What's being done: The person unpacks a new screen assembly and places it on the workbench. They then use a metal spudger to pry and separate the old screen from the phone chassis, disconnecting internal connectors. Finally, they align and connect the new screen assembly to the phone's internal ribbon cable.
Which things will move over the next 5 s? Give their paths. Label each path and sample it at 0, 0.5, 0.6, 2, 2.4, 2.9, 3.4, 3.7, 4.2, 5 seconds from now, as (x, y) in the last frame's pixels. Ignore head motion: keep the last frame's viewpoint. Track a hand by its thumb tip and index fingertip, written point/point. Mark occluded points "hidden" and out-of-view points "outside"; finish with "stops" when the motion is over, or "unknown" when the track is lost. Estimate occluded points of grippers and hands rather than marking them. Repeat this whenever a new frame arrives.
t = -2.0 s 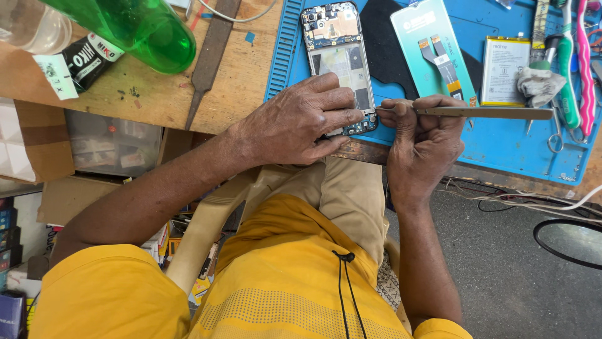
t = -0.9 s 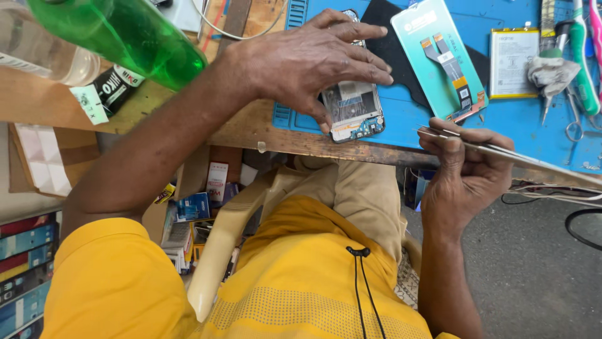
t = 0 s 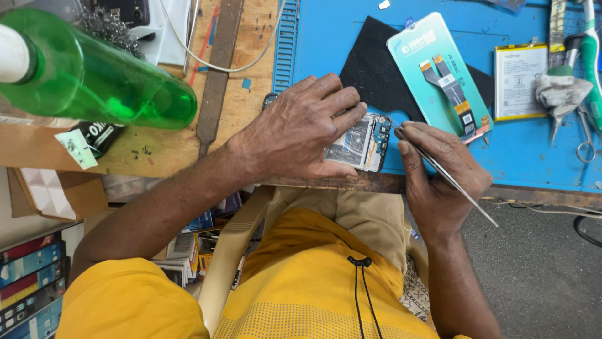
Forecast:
long metal tweezers: (445, 175) (433, 180) (432, 180) (427, 181) (431, 179) (459, 170) (460, 166) (455, 158) stops
left hand: (349, 181)/(358, 107) (353, 183)/(358, 107) (353, 183)/(357, 107) (373, 113)/(372, 106) (375, 114)/(371, 108) (378, 115)/(374, 112) (378, 78)/(372, 81) (326, 176)/(317, 157) (335, 165)/(355, 108) (338, 165)/(356, 109)
right hand: (401, 141)/(407, 132) (392, 146)/(401, 134) (392, 147)/(400, 133) (392, 144)/(396, 132) (393, 145)/(397, 132) (418, 142)/(425, 133) (414, 138)/(422, 126) (407, 138)/(414, 127) (403, 140)/(406, 128) (403, 141)/(408, 128)

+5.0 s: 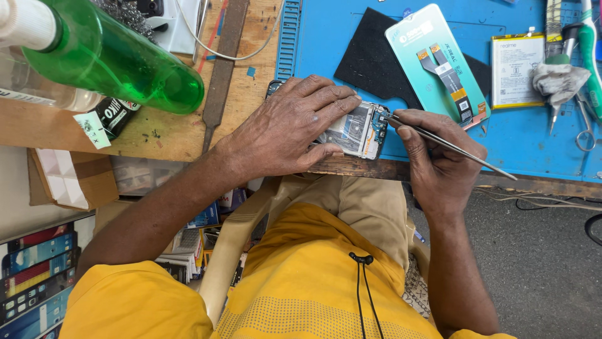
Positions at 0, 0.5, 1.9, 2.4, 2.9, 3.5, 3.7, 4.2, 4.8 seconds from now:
long metal tweezers: (449, 146) (447, 147) (489, 86) (432, 164) (474, 150) (499, 161) (468, 149) (469, 144) (486, 148)
left hand: (337, 152)/(355, 97) (337, 153)/(355, 97) (338, 153)/(357, 95) (359, 171)/(370, 126) (329, 166)/(338, 126) (333, 189)/(315, 182) (340, 172)/(357, 126) (347, 158)/(361, 104) (368, 121)/(375, 113)
right hand: (401, 127)/(405, 115) (399, 129)/(404, 115) (430, 93)/(426, 91) (413, 155)/(416, 145) (415, 129)/(421, 123) (452, 147)/(458, 138) (410, 132)/(416, 125) (410, 131)/(416, 125) (432, 130)/(438, 129)

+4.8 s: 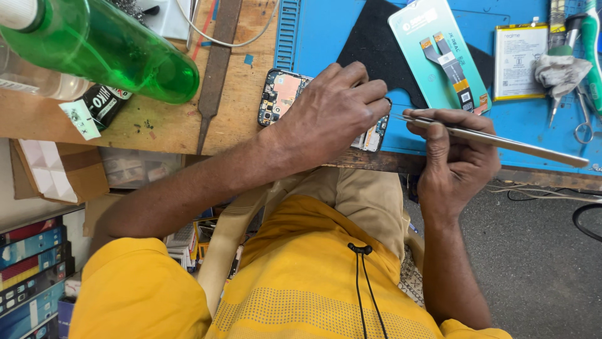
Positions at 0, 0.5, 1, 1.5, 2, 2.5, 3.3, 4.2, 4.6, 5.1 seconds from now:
long metal tweezers: (487, 139) (495, 136) (482, 186) (464, 117) (460, 117) (463, 114) (464, 107) stops
left hand: (368, 112)/(376, 104) (370, 109)/(373, 102) (373, 164)/(362, 161) (349, 151)/(366, 95) (352, 150)/(361, 96) (350, 150)/(372, 100) (346, 150)/(373, 109) stops
right hand: (434, 121)/(439, 120) (448, 122)/(457, 116) (422, 174)/(434, 156) (404, 106)/(412, 99) (403, 105)/(410, 101) (402, 104)/(408, 103) (404, 100)/(411, 95) stops

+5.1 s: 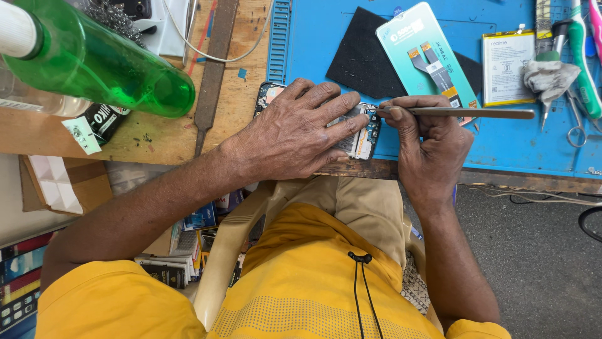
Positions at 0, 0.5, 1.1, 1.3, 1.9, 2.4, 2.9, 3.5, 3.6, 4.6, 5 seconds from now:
long metal tweezers: (453, 112) (458, 68) (465, 83) (455, 109) (443, 113) (408, 133) (409, 139) (417, 143) (410, 152) (406, 144) (593, 88)
left hand: (343, 160)/(364, 117) (342, 160)/(363, 120) (344, 159)/(352, 109) (344, 158)/(352, 109) (344, 158)/(353, 109) (343, 158)/(352, 110) (344, 157)/(354, 109) (345, 158)/(353, 109) (345, 158)/(352, 110) (344, 155)/(353, 106) (322, 140)/(329, 82)
right hand: (395, 108)/(401, 104) (397, 87)/(401, 81) (399, 87)/(406, 83) (390, 105)/(399, 101) (385, 109)/(393, 104) (373, 118)/(376, 111) (377, 121)/(381, 115) (378, 123)/(381, 117) (375, 128)/(379, 122) (380, 120)/(382, 116) (542, 109)/(563, 92)

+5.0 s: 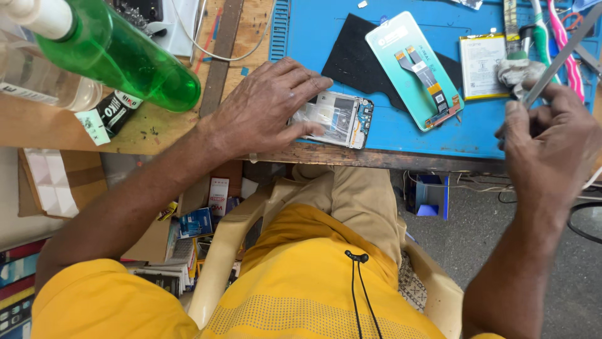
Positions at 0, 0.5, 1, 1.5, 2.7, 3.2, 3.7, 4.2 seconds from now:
opened phone chassis: (315, 113) (340, 121) (317, 105) (313, 85) (339, 91) (445, 67) (466, 57) (473, 42)
long metal tweezers: (551, 73) (531, 96) stops
teal-backed screen assembly with ribbon cable: (415, 71) (415, 71) (415, 71) (415, 71) (417, 72) (398, 77) stops
left hand: (317, 134)/(323, 79) (325, 154)/(343, 93) (237, 96)/(300, 54) (264, 63)/(309, 26) (292, 69)/(353, 59) (356, 88)/(368, 22) (428, 76)/(427, 2) (429, 80)/(423, 72)
right hand: (514, 101)/(532, 85) (414, 153)/(414, 127) (366, 164)/(367, 153) (406, 126)/(456, 71) (445, 88)/(457, 57) (420, 143)/(423, 89) (516, 120)/(442, 79) (459, 107)/(454, 64)

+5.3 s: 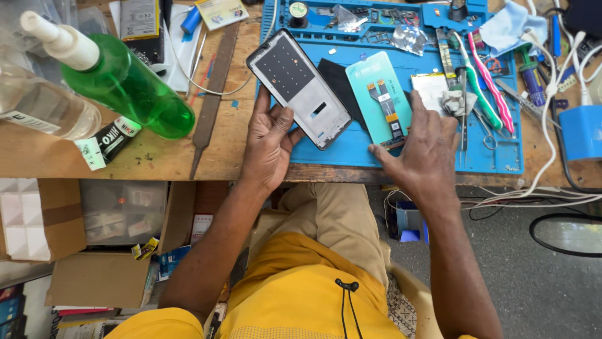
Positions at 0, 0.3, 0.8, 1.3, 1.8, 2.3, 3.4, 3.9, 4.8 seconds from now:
opened phone chassis: (298, 89) (300, 90) (309, 88) (315, 84) (317, 83) (315, 81) (316, 80) (317, 83) (335, 99)
teal-backed screen assembly with ribbon cable: (381, 101) (385, 101) (403, 69) (442, 91) (423, 68) (431, 66) (400, 74) (408, 60) (447, 80)
left hand: (289, 109)/(273, 73) (291, 112)/(274, 77) (299, 107)/(284, 72) (305, 104)/(283, 68) (315, 108)/(300, 73) (317, 108)/(292, 71) (324, 115)/(297, 74) (320, 113)/(296, 74) (331, 124)/(306, 68)
right hand: (372, 153)/(419, 92) (414, 105)/(415, 89) (425, 113)/(424, 80) (460, 117)/(437, 80) (385, 124)/(433, 70) (375, 147)/(454, 64) (366, 155)/(424, 61) (373, 149)/(432, 65) (385, 147)/(466, 82)

